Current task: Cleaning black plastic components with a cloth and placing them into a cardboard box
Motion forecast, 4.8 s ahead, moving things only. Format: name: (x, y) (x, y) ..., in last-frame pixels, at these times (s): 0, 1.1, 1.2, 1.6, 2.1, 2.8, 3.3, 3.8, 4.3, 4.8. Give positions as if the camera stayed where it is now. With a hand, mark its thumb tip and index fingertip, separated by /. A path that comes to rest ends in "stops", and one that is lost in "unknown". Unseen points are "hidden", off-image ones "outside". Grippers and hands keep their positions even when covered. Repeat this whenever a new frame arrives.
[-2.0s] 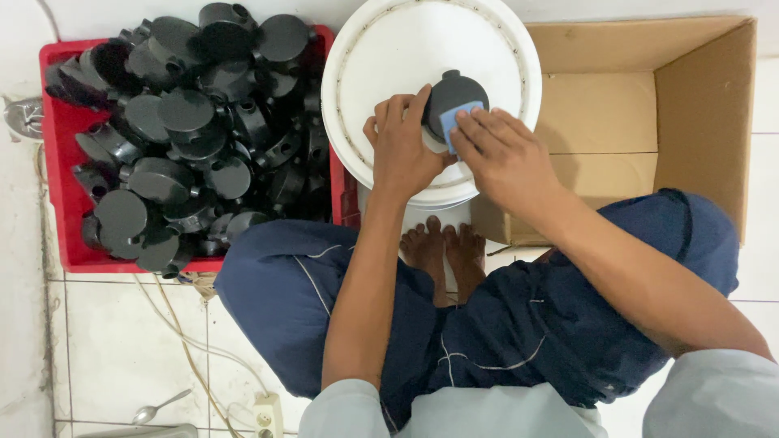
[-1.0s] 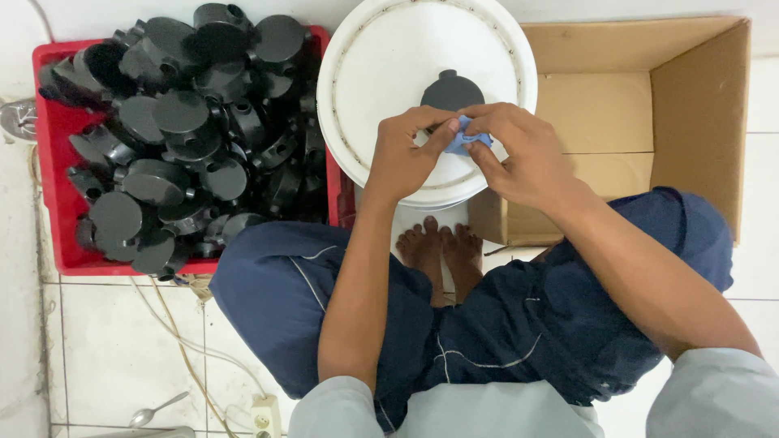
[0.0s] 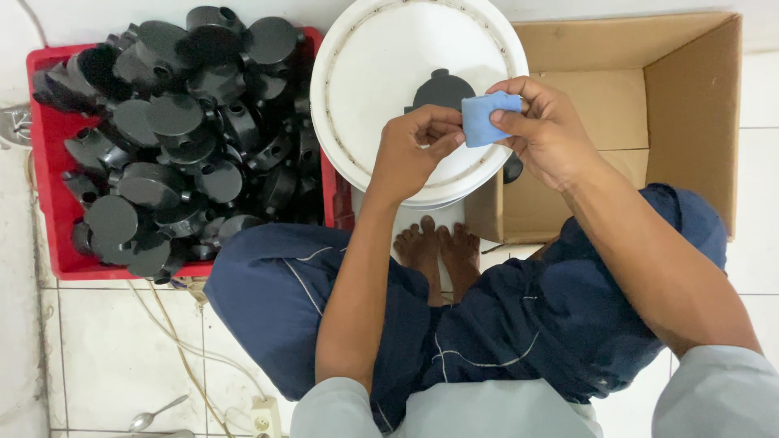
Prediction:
small blue cloth: (489, 119) (459, 121) (464, 128) (459, 86) (478, 108) (479, 135) (488, 120) (494, 103) (453, 119) (433, 93)
left hand: (463, 136)/(464, 120) (457, 149)/(418, 85) (460, 150)/(419, 85) (458, 153)/(417, 86) (464, 129)/(451, 89) (465, 139)/(446, 111) (481, 135)/(469, 136) (440, 115)/(414, 86) (456, 160)/(413, 91) (456, 155)/(414, 93)
right hand: (491, 117)/(492, 97) (475, 143)/(449, 133) (479, 141)/(456, 133) (493, 105)/(453, 84) (487, 116)/(483, 90) (482, 115)/(474, 135) (492, 101)/(496, 109) (488, 100)/(493, 106) (469, 136)/(446, 122) (453, 110)/(433, 86)

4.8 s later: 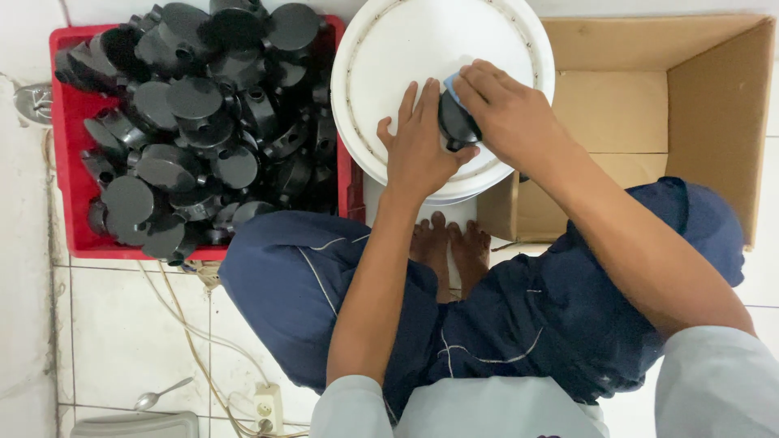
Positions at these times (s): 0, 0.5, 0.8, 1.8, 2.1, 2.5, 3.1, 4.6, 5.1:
round black plastic junction box: (461, 114) (468, 112) (468, 110) (471, 111) (469, 113) (471, 110) (465, 112) (410, 67) (409, 65)
small blue cloth: (456, 86) (454, 103) (484, 97) (455, 119) (475, 86) (453, 118) (472, 89) (446, 128) (471, 51)
left hand: (475, 151)/(435, 86) (473, 150)/(440, 87) (475, 152)/(438, 88) (453, 143)/(439, 88) (472, 152)/(439, 88) (454, 148)/(439, 90) (472, 151)/(437, 89) (434, 92)/(369, 60) (438, 92)/(371, 59)
right hand: (476, 104)/(457, 80) (476, 115)/(452, 97) (524, 120)/(488, 88) (472, 134)/(450, 122) (505, 102)/(477, 75) (468, 141)/(445, 131) (502, 110)/(471, 82) (470, 157)/(447, 122) (495, 74)/(469, 42)

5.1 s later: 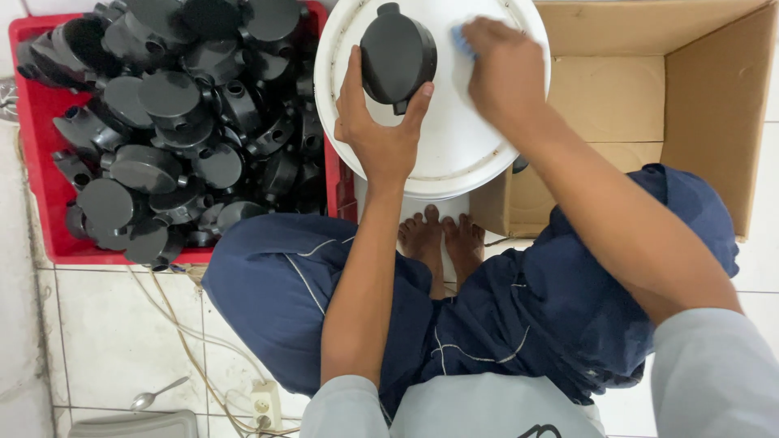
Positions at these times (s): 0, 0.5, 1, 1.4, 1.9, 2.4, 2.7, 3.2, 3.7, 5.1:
round black plastic junction box: (397, 57) (402, 54) (438, 77) (438, 77) (450, 86) (452, 87) (451, 86) (464, 90) (463, 114) (463, 108)
small blue cloth: (464, 40) (474, 120) (507, 93) (538, 70) (451, 93) (434, 94) (463, 94) (499, 75) (474, 89) (466, 131)
left hand: (429, 86)/(356, 51) (433, 85)/(363, 46) (526, 151)/(501, 68) (471, 114)/(425, 45) (454, 128)/(411, 51) (451, 127)/(403, 51) (453, 130)/(424, 64) (448, 105)/(439, 98) (468, 122)/(437, 76) (463, 140)/(430, 64)
right hand: (490, 64)/(461, 29) (488, 126)/(463, 113) (505, 102)/(499, 87) (549, 78)/(548, 57) (486, 113)/(449, 93) (466, 111)/(430, 101) (498, 116)/(462, 93) (524, 94)/(498, 56) (501, 104)/(473, 78) (495, 149)/(457, 137)

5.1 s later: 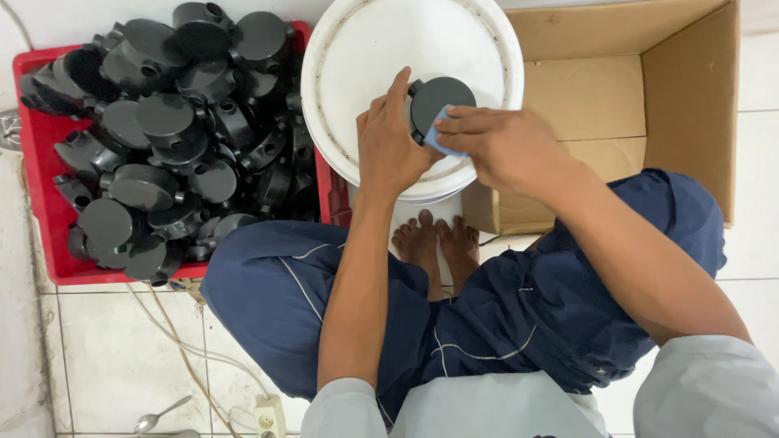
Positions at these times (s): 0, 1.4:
round black plastic junction box: (442, 111) (442, 90)
small blue cloth: (446, 133) (489, 91)
left hand: (444, 141)/(407, 72) (400, 85)/(421, 70)
right hand: (475, 148)/(437, 138) (457, 113)/(462, 48)

